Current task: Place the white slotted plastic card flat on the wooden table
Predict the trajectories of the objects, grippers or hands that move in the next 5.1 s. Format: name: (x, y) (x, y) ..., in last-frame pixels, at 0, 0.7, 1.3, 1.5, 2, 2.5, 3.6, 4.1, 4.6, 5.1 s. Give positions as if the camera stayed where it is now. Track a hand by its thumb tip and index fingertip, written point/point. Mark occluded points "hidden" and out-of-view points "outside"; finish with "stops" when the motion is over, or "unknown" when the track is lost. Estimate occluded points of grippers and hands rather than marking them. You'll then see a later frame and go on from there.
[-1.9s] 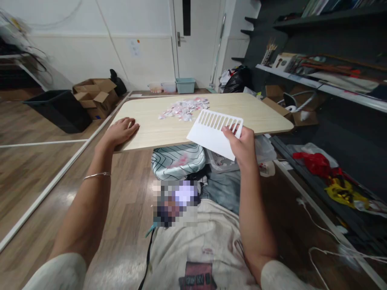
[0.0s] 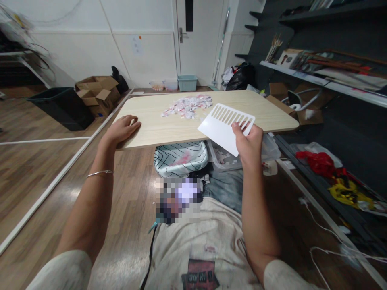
white slotted plastic card: (226, 128) (221, 128) (221, 130) (221, 131) (216, 130) (215, 136) (220, 117) (229, 125) (228, 126) (235, 127)
right hand: (228, 122)/(234, 127) (226, 123)/(230, 128) (224, 125)/(229, 129) (223, 124)/(229, 128) (218, 125)/(224, 130) (218, 128)/(223, 132) (219, 115)/(221, 118) (228, 121)/(232, 126) (228, 121)/(232, 126) (235, 121)/(239, 127)

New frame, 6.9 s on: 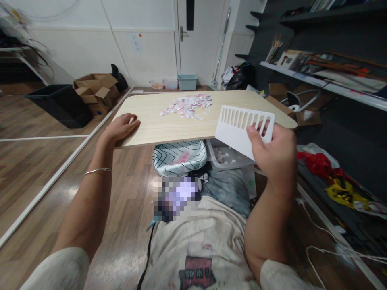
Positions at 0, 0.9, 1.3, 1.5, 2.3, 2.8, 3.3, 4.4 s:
white slotted plastic card: (244, 130) (229, 126) (226, 112) (215, 114) (237, 119) (243, 126) (243, 128) (238, 129)
right hand: (243, 126)/(245, 132) (231, 126)/(234, 132) (226, 114)/(225, 118) (216, 115)/(217, 118) (239, 120)/(238, 126) (244, 123)/(245, 130) (245, 121)/(246, 129) (238, 122)/(242, 131)

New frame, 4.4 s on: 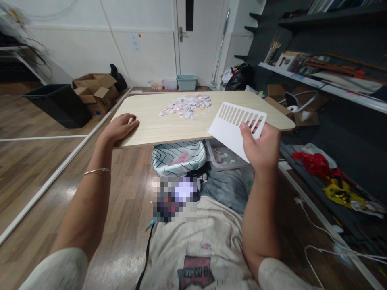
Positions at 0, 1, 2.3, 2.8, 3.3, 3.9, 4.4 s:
right hand: (237, 123)/(241, 131) (234, 123)/(238, 130) (232, 124)/(236, 129) stops

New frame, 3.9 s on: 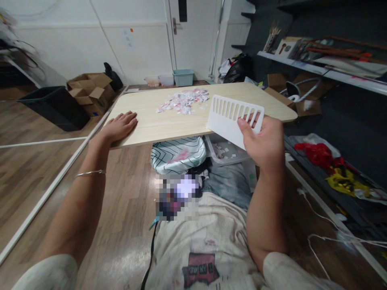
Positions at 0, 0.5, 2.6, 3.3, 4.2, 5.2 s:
left hand: (138, 118)/(134, 114) (145, 133)/(141, 120) unknown
right hand: (230, 118)/(233, 122) (229, 117)/(232, 121) (233, 120)/(237, 126) (238, 121)/(239, 128) (242, 118)/(241, 123) (232, 117)/(232, 120)

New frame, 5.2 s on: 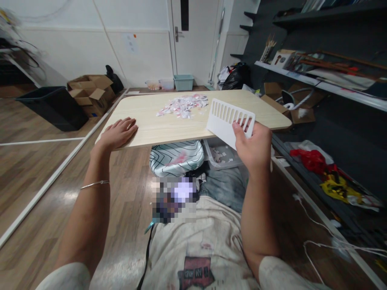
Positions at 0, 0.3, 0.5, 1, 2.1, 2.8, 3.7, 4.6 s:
white slotted plastic card: (230, 123) (232, 125) (239, 128) (248, 129) (215, 121) (224, 123) (219, 124) (211, 96)
right hand: (230, 123)/(230, 126) (231, 124)/(232, 127) (235, 125)/(238, 129) (245, 123)/(246, 128) (216, 124)/(220, 133) (221, 122)/(217, 129) (221, 124)/(217, 134) (211, 90)/(212, 98)

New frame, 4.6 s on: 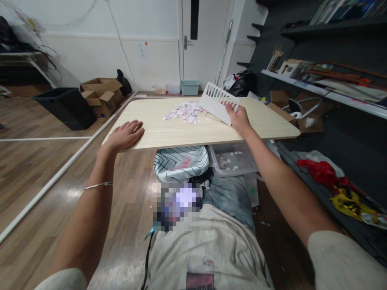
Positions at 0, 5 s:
right hand: (219, 97)/(220, 104) (217, 113)/(220, 110)

